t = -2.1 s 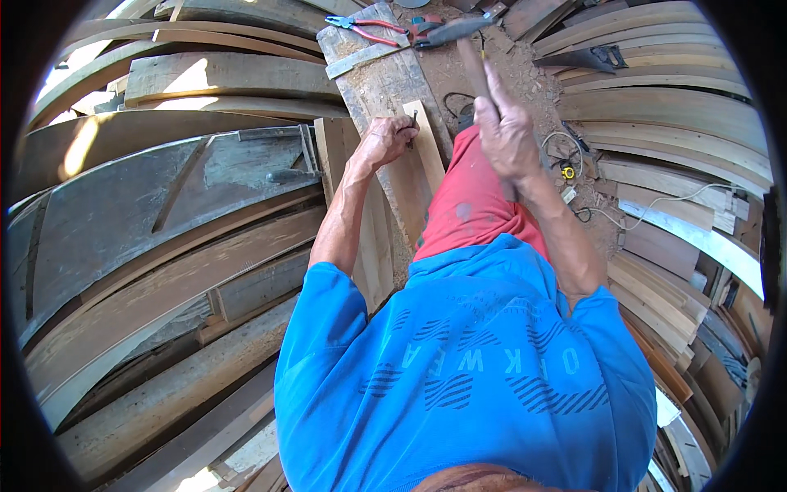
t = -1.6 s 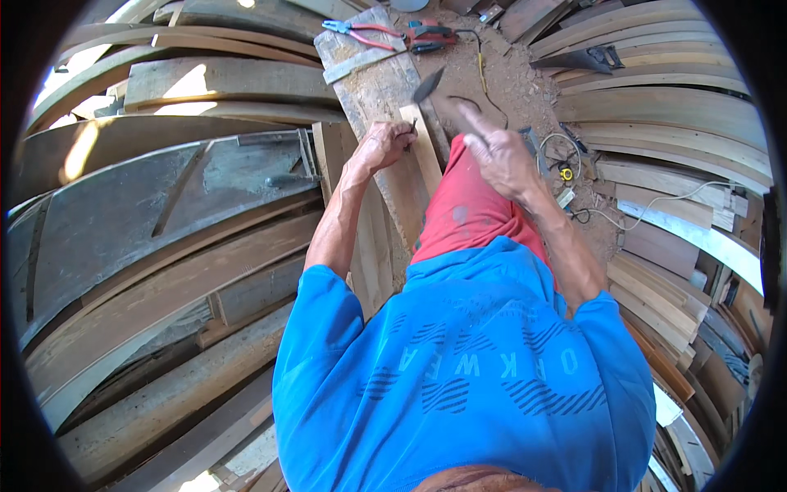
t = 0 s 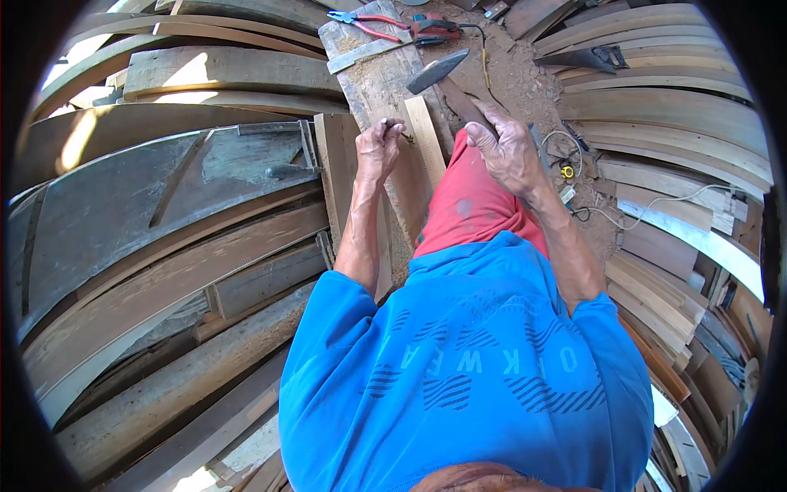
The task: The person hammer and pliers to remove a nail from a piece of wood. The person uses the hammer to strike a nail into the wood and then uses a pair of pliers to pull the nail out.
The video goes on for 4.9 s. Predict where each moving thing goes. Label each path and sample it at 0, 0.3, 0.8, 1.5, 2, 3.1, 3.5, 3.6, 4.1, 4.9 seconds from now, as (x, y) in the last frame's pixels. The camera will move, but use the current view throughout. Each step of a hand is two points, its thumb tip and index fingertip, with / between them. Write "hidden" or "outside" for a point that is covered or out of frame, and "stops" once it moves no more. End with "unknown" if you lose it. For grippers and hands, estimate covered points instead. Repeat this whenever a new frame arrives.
hammer with wooden handle: (464, 106) (446, 100) (430, 96) (415, 84) (436, 93) (436, 93) (421, 91) (423, 86) (412, 126) (421, 142)
right hand: (466, 125)/(466, 105) (464, 120)/(451, 85) (452, 120)/(437, 84) (434, 99)/(418, 80) (390, 113)/(390, 106) (378, 116)/(384, 119) (437, 95)/(436, 80) (430, 94)/(429, 76) (446, 129)/(420, 103) (447, 145)/(423, 119)

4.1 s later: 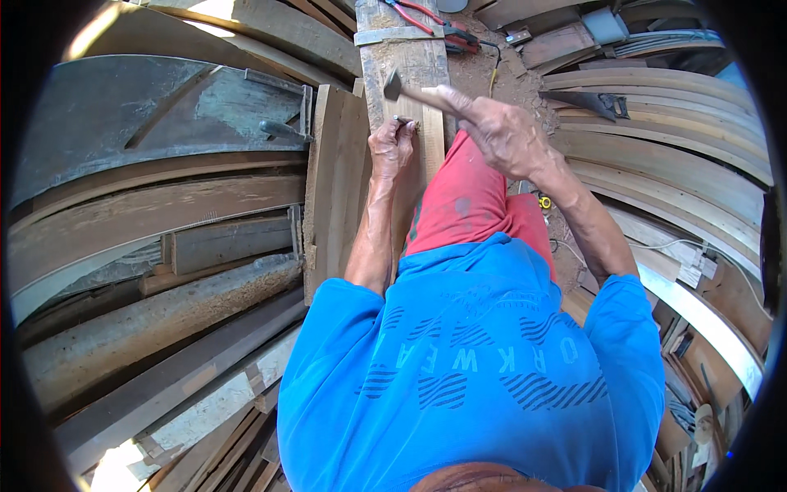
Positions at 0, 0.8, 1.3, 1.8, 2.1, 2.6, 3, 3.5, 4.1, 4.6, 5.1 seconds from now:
hammer with wooden handle: (440, 103) (446, 123) (475, 105) (501, 127) (501, 134) (507, 138) (497, 148) (445, 148) (479, 129) (489, 105) (456, 107)
thin metal punch: (405, 122) (403, 126) hidden hidden hidden hidden hidden hidden hidden (409, 103) (410, 113)
left hand: (410, 124)/(409, 123) (412, 124)/(409, 123) (411, 132)/(402, 133) (406, 129)/(393, 133) (408, 128)/(398, 135) (402, 138)/(389, 136) (415, 134)/(392, 88) (359, 116)/(386, 130) (412, 132)/(412, 133) (413, 108)/(412, 111) (411, 116)/(412, 118)
right hand: (466, 120)/(447, 89) (461, 135)/(446, 104) (471, 123)/(475, 127) (488, 145)/(489, 156) (486, 151)/(487, 163) (489, 156)/(490, 166) (485, 164)/(482, 158) (446, 154)/(436, 121) (475, 147)/(473, 121) (485, 136)/(485, 103) (471, 130)/(456, 98)

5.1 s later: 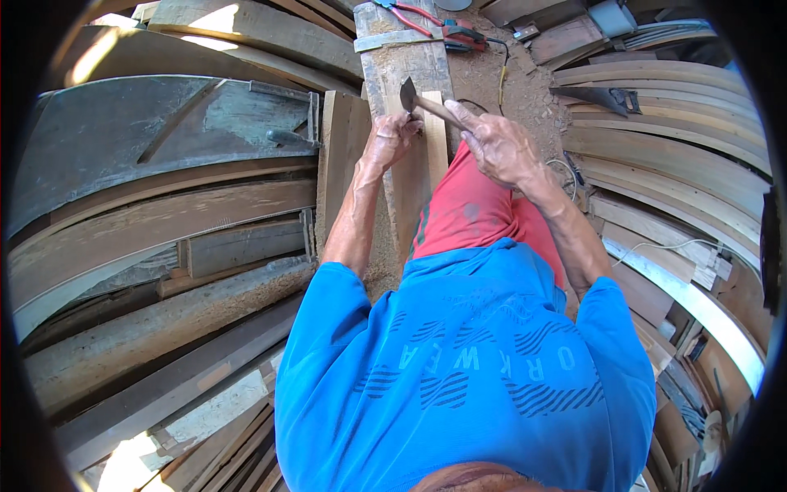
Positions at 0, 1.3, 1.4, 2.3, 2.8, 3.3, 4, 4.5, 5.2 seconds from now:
hammer with wooden handle: (445, 114) (431, 82) stops
thin metal punch: (412, 117) (420, 122) (420, 122) (445, 140) (432, 130) (430, 139) (424, 61) (425, 74) (425, 74)
left hand: (413, 120)/(414, 122) (438, 159)/(420, 133) (436, 159)/(420, 135) (440, 155)/(413, 136) (438, 158)/(426, 147) (438, 158)/(414, 133) (429, 150)/(418, 135) stops
right hand: (470, 133)/(453, 101) (455, 94)/(434, 74) (435, 86)/(424, 67) (456, 140)/(464, 141) (446, 131)/(454, 133) (440, 142)/(443, 148) (443, 70)/(435, 59) (456, 92)/(455, 78) (459, 89)/(460, 69)

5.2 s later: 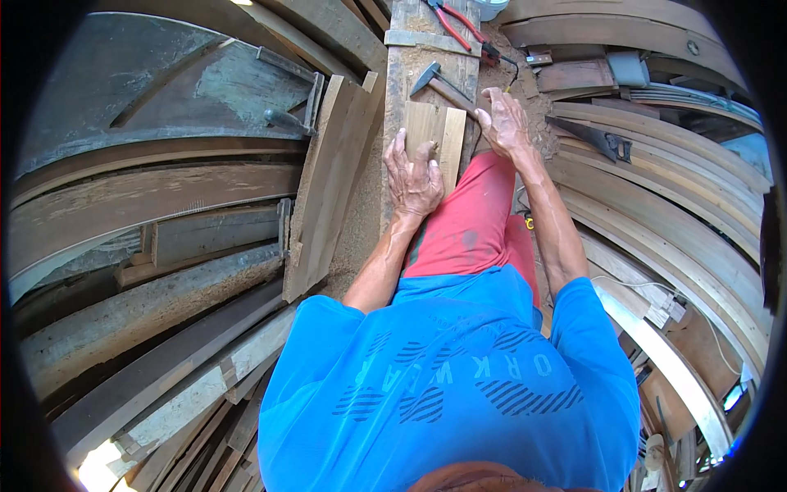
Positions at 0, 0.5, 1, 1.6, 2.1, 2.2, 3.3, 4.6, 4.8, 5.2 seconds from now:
red-handled pliers: (453, 20) (447, 7) (512, 56) (489, 155) (470, 156) (471, 155) (485, 161) (474, 144) (480, 141) (505, 138)
pale wooden plank: (425, 175) (425, 175) (425, 175) (419, 194) (412, 197) (413, 197) (411, 209) (411, 208) (413, 209) (408, 215)
left hand: (431, 164)/(428, 148) (433, 158)/(404, 137) (414, 161)/(389, 135) (445, 188)/(393, 142) (421, 184)/(374, 169) (422, 184)/(378, 170) (419, 187)/(371, 175) stops
right hand: (479, 111)/(485, 92) (450, 32)/(453, 16) (500, 99)/(481, 89) (501, 190)/(484, 185) (486, 194)/(465, 199) (488, 195)/(467, 200) (484, 200)/(485, 213) (467, 181)/(474, 198) (471, 178)/(481, 198) (500, 189)/(498, 197)

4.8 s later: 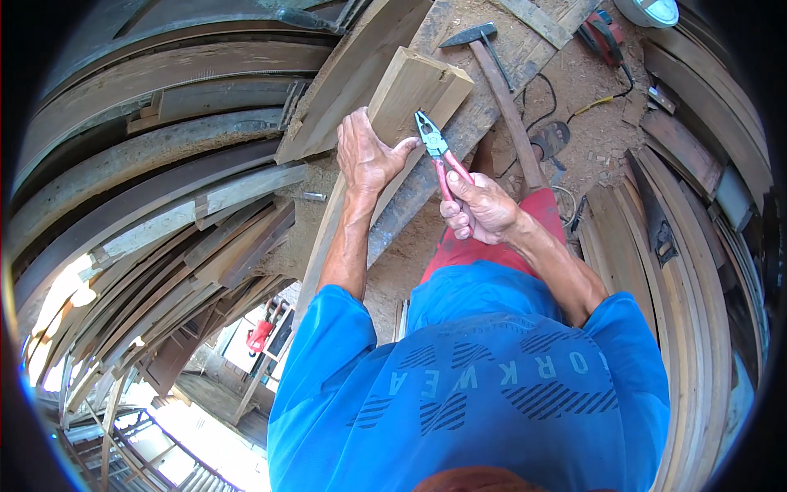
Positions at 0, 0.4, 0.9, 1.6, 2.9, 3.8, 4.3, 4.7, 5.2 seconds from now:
red-handled pliers: (441, 156) (470, 167) (439, 156) (433, 156) (454, 153) (444, 163) (433, 159) (434, 158) (446, 176)
right hand: (451, 170)/(452, 192) (473, 199)/(471, 203) (454, 182)/(438, 187) (443, 175)/(431, 186) (463, 171)/(467, 188) (458, 185)/(448, 204) (438, 177)/(431, 202) (437, 175)/(432, 198) (445, 208)/(441, 220)

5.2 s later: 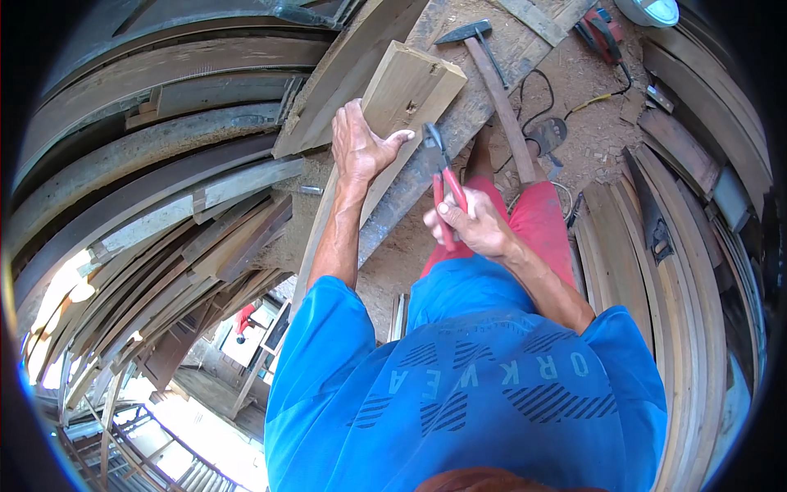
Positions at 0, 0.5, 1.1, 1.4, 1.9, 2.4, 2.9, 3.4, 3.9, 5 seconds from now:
red-handled pliers: (441, 170) (425, 150) (427, 149) (429, 150) (433, 153) (441, 156) (444, 155) (442, 155) (445, 154) (459, 164)
right hand: (440, 200)/(436, 213) (429, 188)/(420, 190) (437, 170)/(421, 183) (438, 167)/(422, 178) (439, 166)/(438, 189) (447, 170)/(449, 190) (447, 172)/(451, 188) (448, 172)/(451, 191) (454, 164)/(446, 183) (462, 192)/(455, 200)

